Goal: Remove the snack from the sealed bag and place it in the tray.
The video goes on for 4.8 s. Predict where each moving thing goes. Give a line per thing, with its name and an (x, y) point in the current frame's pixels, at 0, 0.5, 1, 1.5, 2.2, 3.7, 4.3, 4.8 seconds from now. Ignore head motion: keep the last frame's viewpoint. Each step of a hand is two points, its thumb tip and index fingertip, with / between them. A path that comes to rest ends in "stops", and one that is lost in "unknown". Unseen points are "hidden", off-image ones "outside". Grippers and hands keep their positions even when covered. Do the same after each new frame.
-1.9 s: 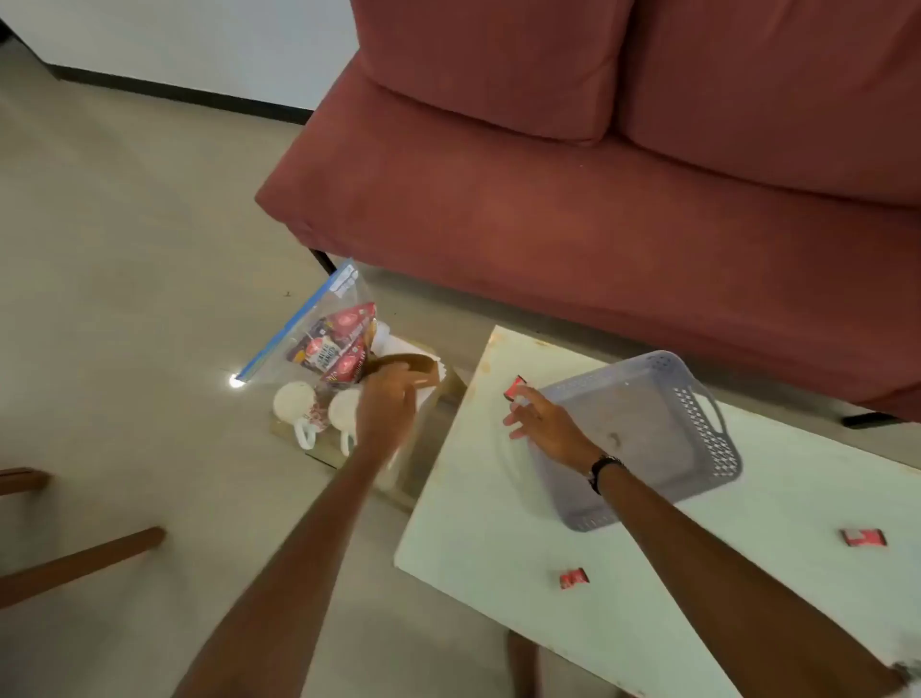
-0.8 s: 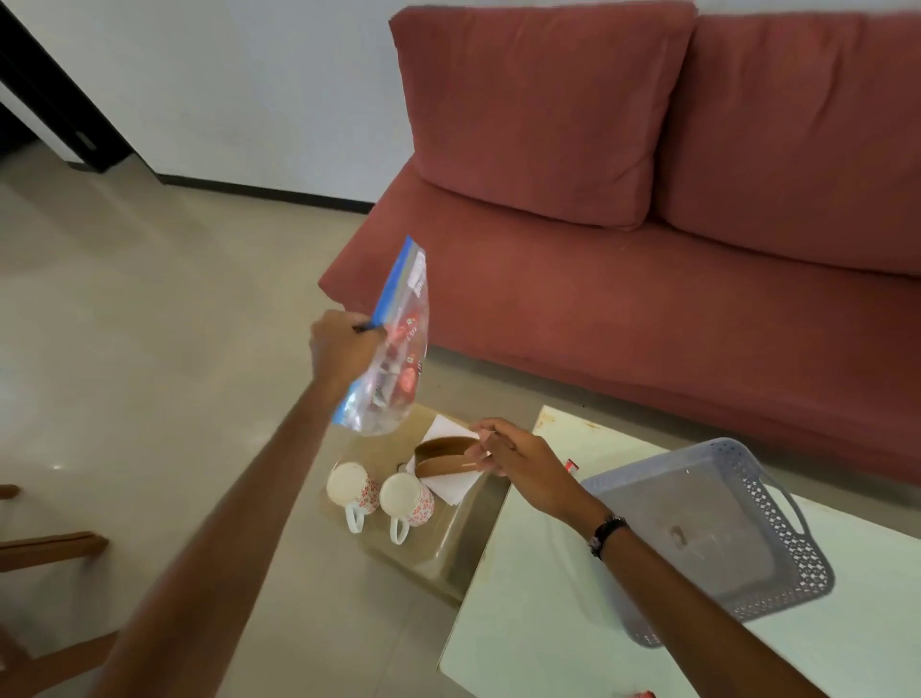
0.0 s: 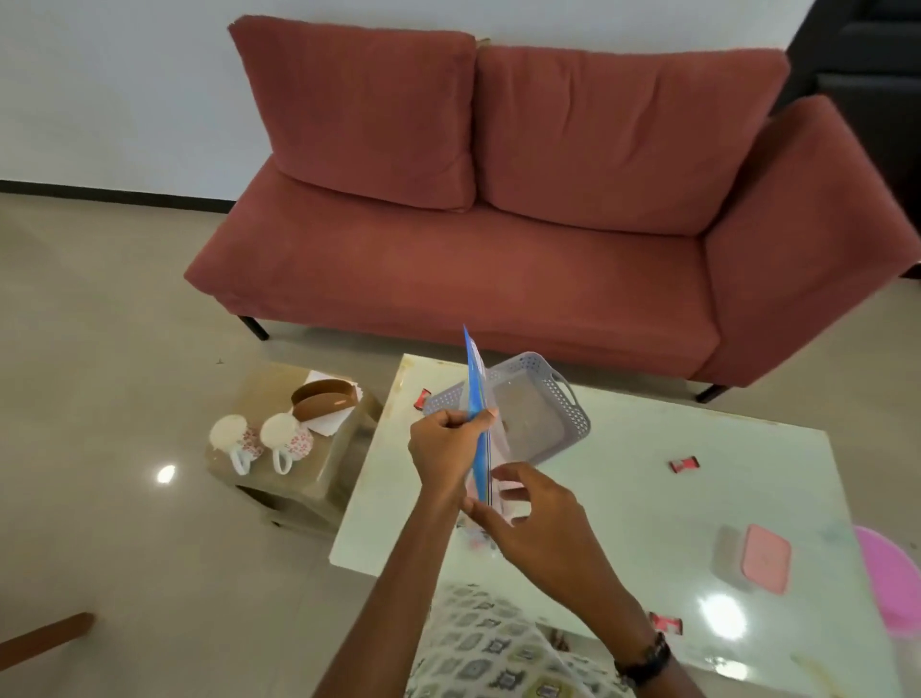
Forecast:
clear zip bag with blue seal: (481, 439) (528, 541) (544, 583) (575, 499) (534, 562) (506, 663) (556, 636) (548, 654)
red and yellow snack packet: hidden hidden hidden hidden hidden hidden (547, 627) (544, 594)
left hand: (492, 406)/(481, 426) (536, 503)/(518, 503) (524, 552)/(511, 541) (494, 514)/(487, 522) (510, 510)/(502, 560) (480, 570)/(453, 560) (521, 631)/(511, 625) (477, 588)/(450, 585)
right hand: (461, 503)/(486, 469) (551, 488)/(548, 445) (597, 405)/(582, 421) (611, 331)/(602, 348) (539, 378)/(539, 351) (527, 614)/(544, 647) (568, 545)/(587, 522) (596, 555)/(601, 583)

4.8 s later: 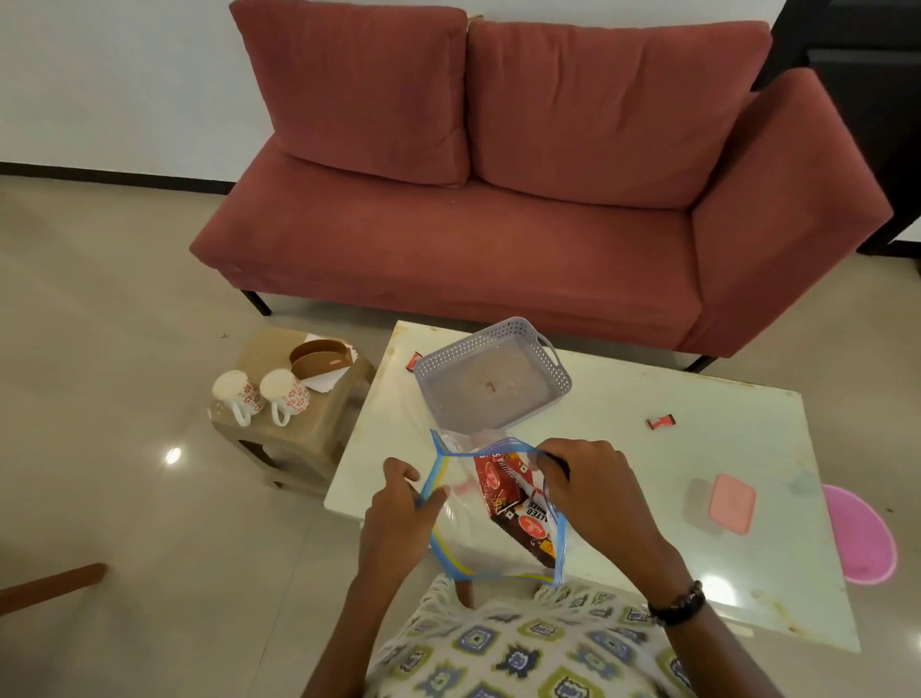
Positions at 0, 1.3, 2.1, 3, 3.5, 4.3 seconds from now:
clear zip bag with blue seal: (492, 515) (521, 547) (482, 482) (476, 330) (475, 337) (467, 367)
red and yellow snack packet: (498, 484) hidden (519, 411) (538, 334) (527, 348) (522, 339)
salted peanuts packet: (532, 524) (489, 532) hidden hidden hidden (462, 387)
red and yellow snack packet: hidden hidden hidden (450, 315) (452, 324) (449, 348)
left hand: (442, 485)/(418, 482) (463, 460)/(450, 479) (444, 408)/(439, 438) (435, 293)/(441, 305) (443, 311)/(451, 319) (448, 350)/(447, 356)
right hand: (540, 443)/(546, 470) (538, 561)/(526, 544) (532, 384)/(541, 381) (549, 306)/(549, 306) (534, 321)/(530, 322) (521, 317)/(518, 312)

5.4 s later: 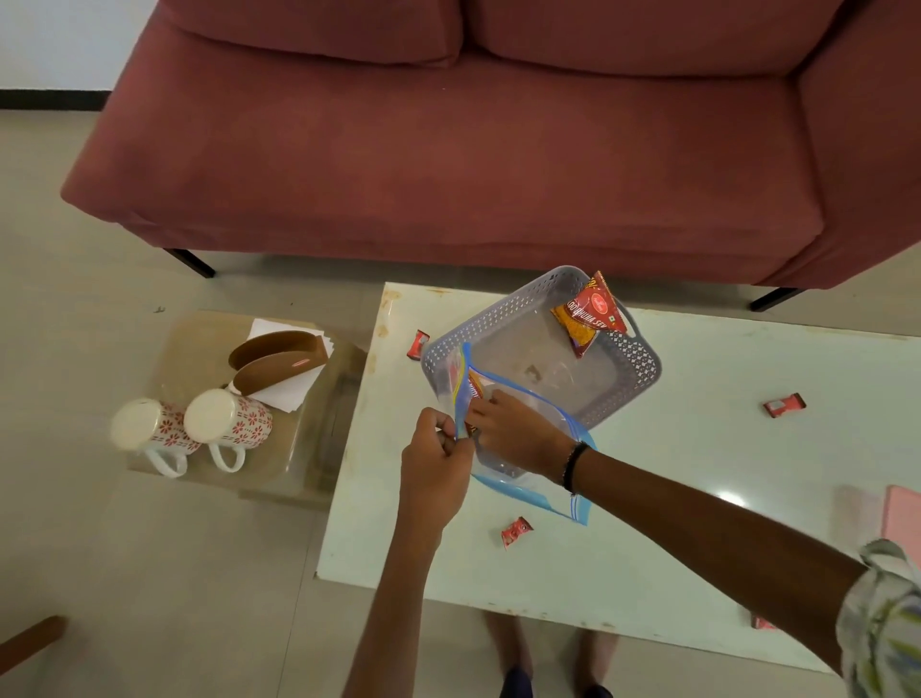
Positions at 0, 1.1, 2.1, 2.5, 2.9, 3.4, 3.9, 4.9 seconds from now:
clear zip bag with blue seal: (511, 461) (524, 394) (560, 392) (597, 483) (629, 507) (583, 485) (523, 420) (522, 365)
salted peanuts packet: hidden (670, 323) (643, 354) stops
red and yellow snack packet: (473, 386) (495, 388) (538, 394) (548, 419) (554, 432) (562, 450) (686, 222) (560, 332)
left hand: (468, 428)/(457, 432) (505, 390)/(492, 386) (535, 365)/(525, 379) (558, 431)/(544, 434) (570, 468)/(557, 464) (491, 432)/(491, 445) (460, 409)/(471, 429) (483, 347)/(487, 356)
right hand: (517, 454)/(517, 452) (707, 314)/(704, 316) (681, 312)/(675, 302) (556, 438)/(538, 426) unknown

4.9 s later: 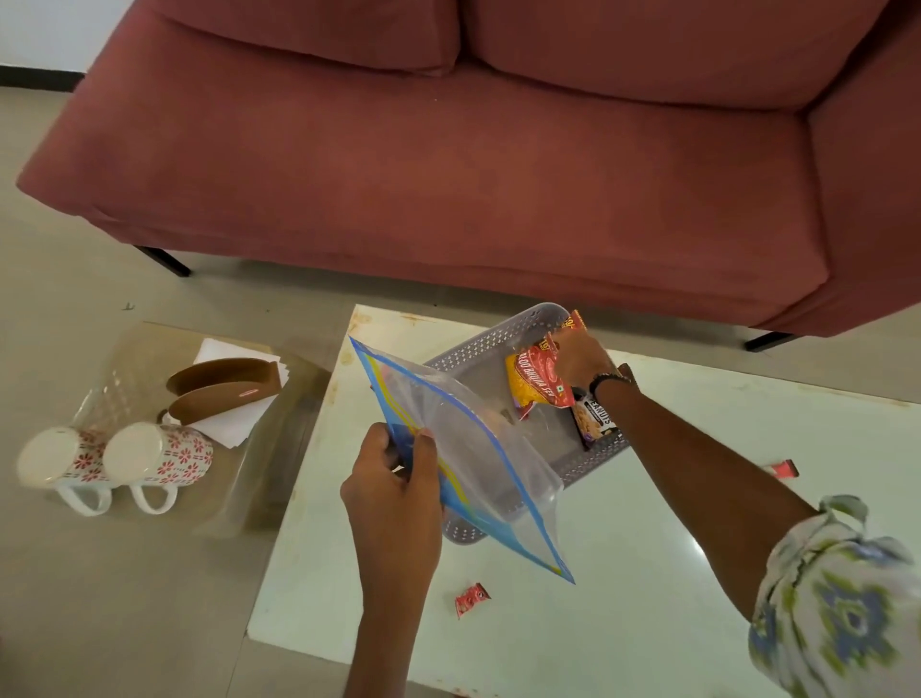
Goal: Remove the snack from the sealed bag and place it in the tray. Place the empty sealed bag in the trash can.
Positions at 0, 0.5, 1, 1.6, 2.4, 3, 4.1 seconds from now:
clear zip bag with blue seal: (468, 449) (472, 454) (474, 467) (480, 472) (599, 692) outside outside
red and yellow snack packet: (537, 377) (540, 371) (550, 396) stops
left hand: (423, 423)/(425, 437) (436, 431)/(427, 431) (438, 443)/(433, 449) (441, 447)/(430, 446) (443, 622)/(326, 529) (671, 656)/(680, 613) outside
right hand: (564, 351)/(556, 349) (567, 359)/(558, 341) (577, 367)/(575, 364) (566, 381)/(561, 368) outside/(706, 679) outside outside

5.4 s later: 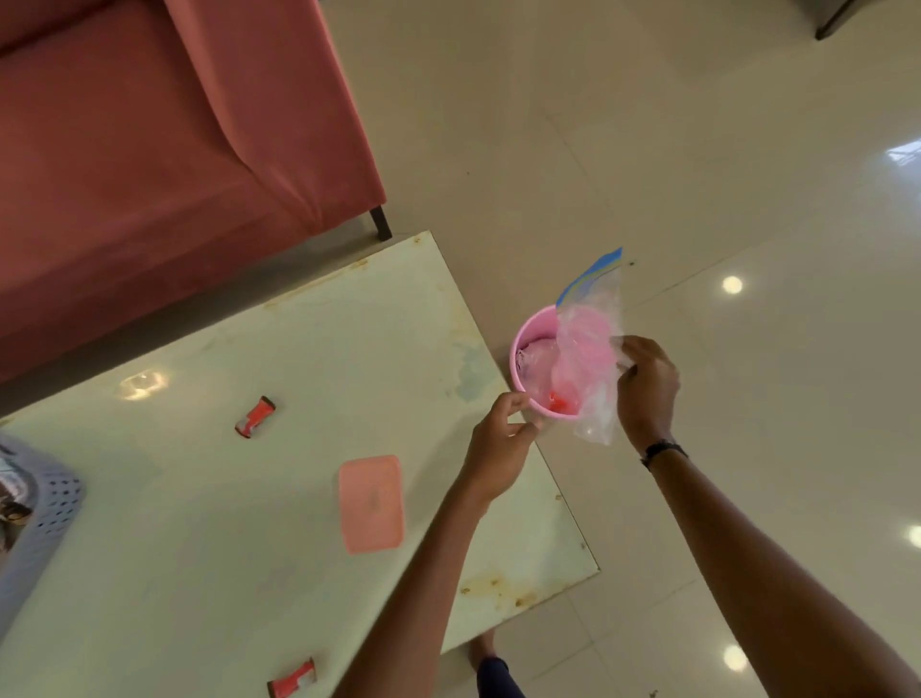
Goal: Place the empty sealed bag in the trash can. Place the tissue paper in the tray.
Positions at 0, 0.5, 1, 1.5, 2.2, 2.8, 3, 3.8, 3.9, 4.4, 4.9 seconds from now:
clear zip bag with blue seal: (587, 353) (562, 361) (561, 365) (561, 365) hidden hidden hidden hidden hidden hidden hidden
left hand: (535, 423)/(534, 397) (542, 399)/(546, 383) (525, 402)/(532, 386) (274, 475)/(283, 446) outside outside outside outside outside outside outside
right hand: (642, 385)/(616, 344) (574, 404)/(555, 392) (571, 365)/(567, 366) (335, 425)/(308, 430) outside outside outside outside outside outside outside

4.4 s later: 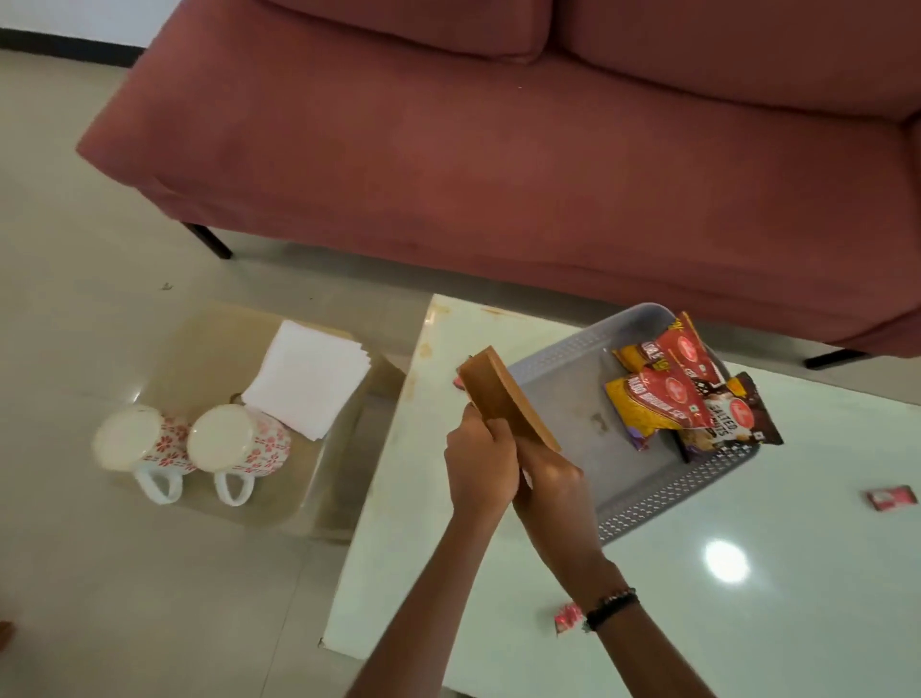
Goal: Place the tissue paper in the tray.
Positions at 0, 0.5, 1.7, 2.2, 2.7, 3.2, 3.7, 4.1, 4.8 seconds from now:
brown wooden napkin holder: (504, 400) (590, 418) (575, 419) (575, 419) (575, 419) (575, 419) hidden hidden hidden
stack of white tissue paper: (307, 379) (307, 379) (307, 379) (307, 379) (295, 376) (411, 378) (565, 414) (649, 435) (695, 438)
left hand: (486, 413)/(492, 416) (591, 422)/(585, 427) (401, 395)/(400, 385) (332, 404)/(309, 374) (329, 411)/(304, 381) (393, 367)/(374, 348) (544, 386)/(537, 362) (618, 410)/(593, 380) (688, 444)/(659, 396)
right hand: (515, 463)/(504, 457) (626, 419)/(610, 410) (452, 350)/(444, 332) (331, 361)/(344, 329) (317, 368)/(323, 359) (411, 351)/(407, 330) (593, 365)/(571, 363) (702, 342)/(672, 372) (816, 295)/(719, 321)

